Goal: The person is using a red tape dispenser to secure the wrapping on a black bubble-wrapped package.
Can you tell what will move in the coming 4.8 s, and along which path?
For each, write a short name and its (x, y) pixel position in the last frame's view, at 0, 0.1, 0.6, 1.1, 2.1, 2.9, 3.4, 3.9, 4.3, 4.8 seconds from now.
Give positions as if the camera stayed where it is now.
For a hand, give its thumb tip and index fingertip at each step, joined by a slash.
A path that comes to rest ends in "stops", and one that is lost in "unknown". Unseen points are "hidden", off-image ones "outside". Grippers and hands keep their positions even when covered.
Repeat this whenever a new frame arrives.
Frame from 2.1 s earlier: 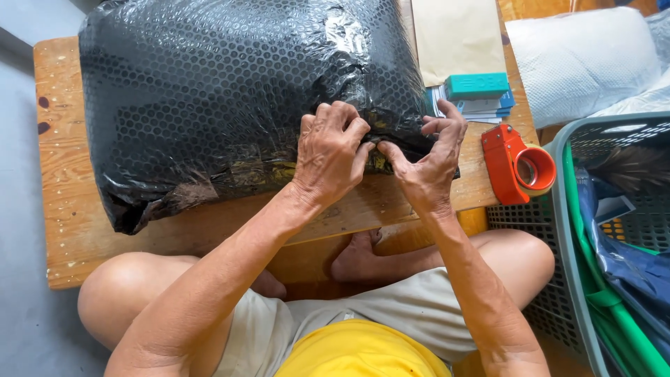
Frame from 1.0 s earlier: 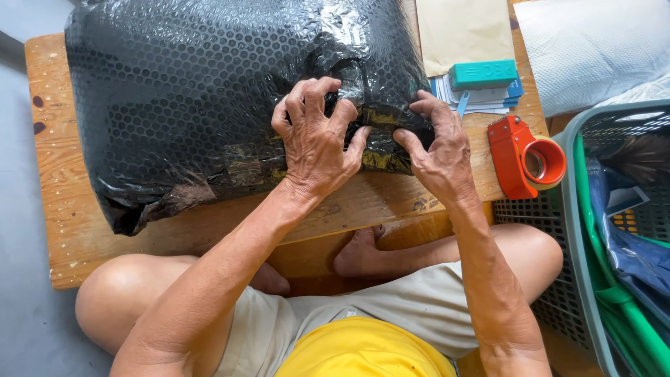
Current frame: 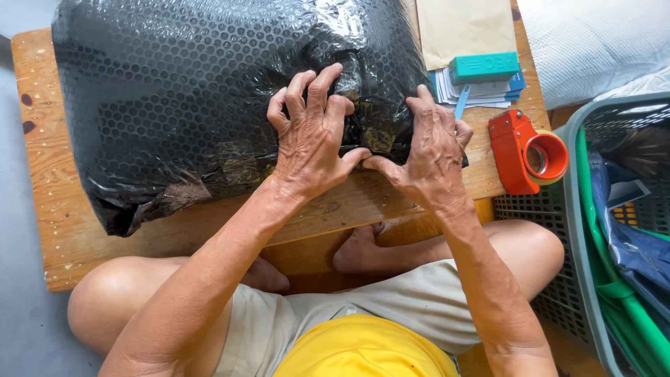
red tape dispenser: (524, 153) (524, 153) (524, 153) (526, 142) (403, 275) (391, 281) (390, 286) (406, 289) (412, 291) (525, 185)
left hand: (361, 147)/(346, 113) (355, 146)/(347, 112) (346, 145)/(362, 111) (411, 174)/(423, 118) (385, 232)/(388, 224) (372, 226)/(364, 210) (368, 227)/(363, 211) (407, 262)/(410, 243) (431, 294)/(445, 278) (388, 236)/(390, 192)
right hand: (361, 161)/(408, 97) (376, 163)/(408, 100) (476, 130)/(488, 94) (499, 156)/(526, 158) (404, 293)/(403, 283) (378, 302)/(384, 291) (379, 309)/(387, 300) (391, 301)/(393, 292) (398, 297)/(401, 288) (496, 190)/(526, 201)

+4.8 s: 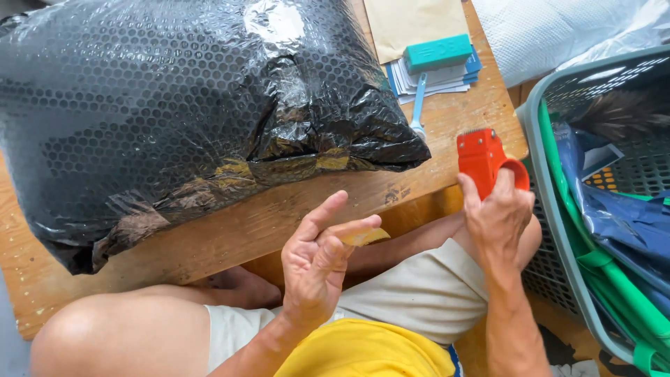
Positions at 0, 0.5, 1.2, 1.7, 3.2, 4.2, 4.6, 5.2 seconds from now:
red tape dispenser: (488, 168) (475, 134) stops
black bubble-wrapped package: (197, 110) (197, 110) (197, 110) (197, 110) (176, 113) (180, 108) stops
strip of clear tape: (365, 237) (342, 224) (332, 255) (363, 226) (277, 161) (284, 153) (280, 153) (282, 146)
left hand: (337, 243)/(339, 196) (277, 221)/(317, 192) (328, 301)/(292, 222) (286, 176)/(279, 148) (260, 169)/(260, 165) (281, 159)/(262, 165) (270, 162)/(263, 171) (266, 166)/(261, 170)
right hand: (462, 176)/(491, 183) (397, 212)/(399, 199) (350, 277)/(353, 272) (374, 244)/(384, 231) (290, 156)/(285, 154) (281, 157)/(303, 87) (286, 157)/(307, 96) (296, 145)/(298, 133)

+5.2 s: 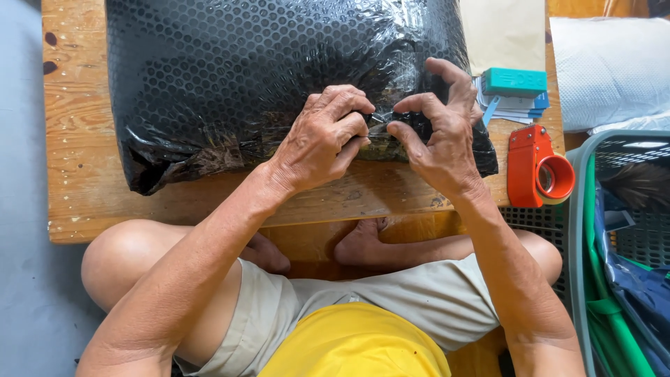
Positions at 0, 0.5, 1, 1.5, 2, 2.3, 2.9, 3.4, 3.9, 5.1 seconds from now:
strip of clear tape: (380, 124) (380, 126) (377, 125) (384, 120) (380, 120) (382, 119) (377, 121) (375, 122) (378, 120) (365, 132)
left hand: (359, 137)/(358, 139) (370, 142)/(361, 104) (364, 111)/(354, 79) (378, 111)/(354, 76) (367, 113)/(349, 80) (363, 116)/(347, 78) (360, 120)/(350, 78) (362, 135)/(346, 75) (361, 121)/(349, 79) (357, 109)/(340, 75)
right hand: (388, 127)/(396, 116) (396, 129)/(403, 131) (388, 112)/(415, 94) (389, 112)/(421, 81) (376, 124)/(425, 81) (393, 119)/(425, 78) (373, 130)/(423, 77) (372, 153)/(423, 76) (370, 128)/(420, 76) (521, 122)/(546, 117)

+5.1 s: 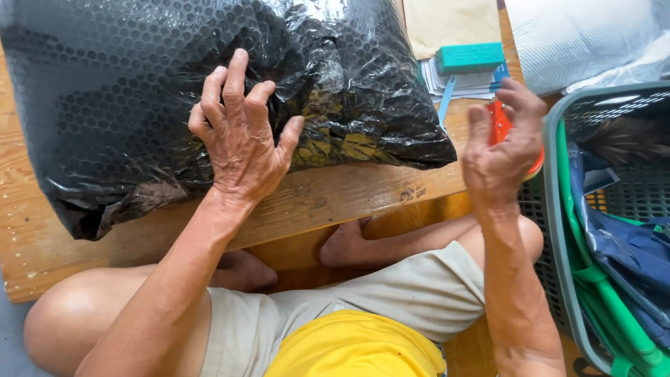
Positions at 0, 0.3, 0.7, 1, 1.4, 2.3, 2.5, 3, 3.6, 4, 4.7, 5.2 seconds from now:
red tape dispenser: (511, 136) (502, 131) (458, 232) (403, 263) (390, 263) (382, 266) (391, 272) (406, 252) (512, 148) (516, 144) stops
black bubble-wrapped package: (215, 82) (240, 87) stops
strip of clear tape: hidden hidden hidden hidden hidden hidden hidden hidden (406, 224) (395, 215) (419, 228) (462, 251)
left hand: (299, 115)/(271, 83) (306, 119)/(270, 83) (379, 213)/(388, 206) (353, 192)/(389, 199) (380, 222)/(379, 213) (371, 219)/(379, 207) (406, 278)/(411, 262) (441, 292)/(449, 276) (373, 217)/(388, 196) (324, 195)/(369, 183) (399, 238)/(415, 205) (438, 243)/(402, 172)
right hand: (472, 102)/(496, 93) (474, 143)/(504, 144) (462, 241)/(456, 238) (408, 275)/(404, 269) (391, 276)/(391, 272) (370, 295)/(381, 277) (378, 290)/(387, 271) (392, 297)/(400, 272) (478, 162)/(511, 164) (456, 183)/(477, 164) (430, 246)/(431, 239) (480, 267)/(485, 266)

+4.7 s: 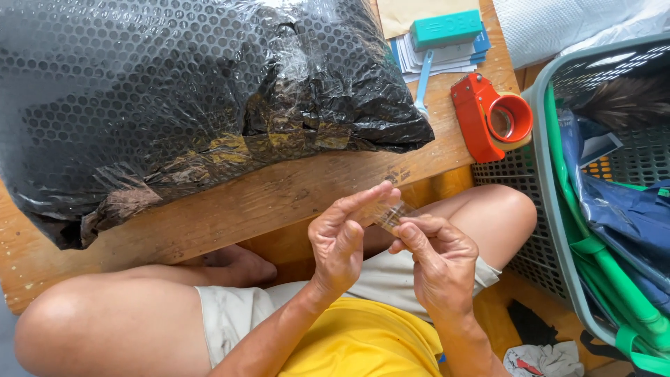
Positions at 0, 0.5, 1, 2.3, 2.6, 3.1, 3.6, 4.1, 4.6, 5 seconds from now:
strip of clear tape: (388, 215) (440, 235) (434, 210) (392, 172) (392, 168) (389, 150) (395, 146) (399, 139) (403, 131) (404, 131)
left hand: (358, 228)/(378, 191) (404, 230)/(357, 157) (381, 154)/(387, 145) (369, 131)/(384, 118) (376, 132)/(382, 135) (374, 154)/(382, 133) (375, 139)/(381, 120) (380, 140)/(383, 116) (380, 136)/(386, 118) (386, 139)/(390, 119)
right hand: (406, 233)/(407, 225) (459, 251)/(464, 250) (444, 225)/(457, 218) (403, 170)/(413, 170) (403, 165)/(408, 166) (397, 145)/(400, 149) (390, 150)/(463, 113) (388, 145)/(414, 117) (375, 147)/(418, 112) (400, 152)/(436, 109)

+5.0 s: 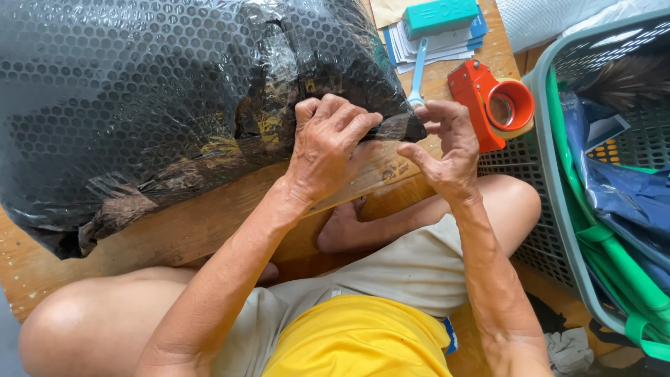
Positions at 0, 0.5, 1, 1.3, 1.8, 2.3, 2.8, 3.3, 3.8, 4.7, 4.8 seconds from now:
strip of clear tape: (396, 129) (391, 136) (392, 127) (391, 122) (383, 115) (393, 121) (395, 124) hidden hidden hidden hidden
left hand: (379, 138)/(381, 118) (384, 142)/(384, 124) (385, 134)/(389, 125) (389, 128)/(377, 85) (377, 117)/(368, 70) (378, 130)/(387, 122) (367, 127)/(398, 104) (372, 131)/(386, 87) (379, 129)/(386, 94) (366, 125)/(384, 100) (367, 129)/(383, 102)
right hand: (394, 150)/(429, 104) (396, 131)/(403, 129) (397, 123)/(404, 125) (394, 118)/(401, 116) (380, 108)/(407, 94) (405, 95)/(403, 102) (411, 95)/(391, 113) (370, 113)/(383, 107) (370, 113)/(381, 115) (393, 95)/(384, 116) (388, 99)/(385, 115)

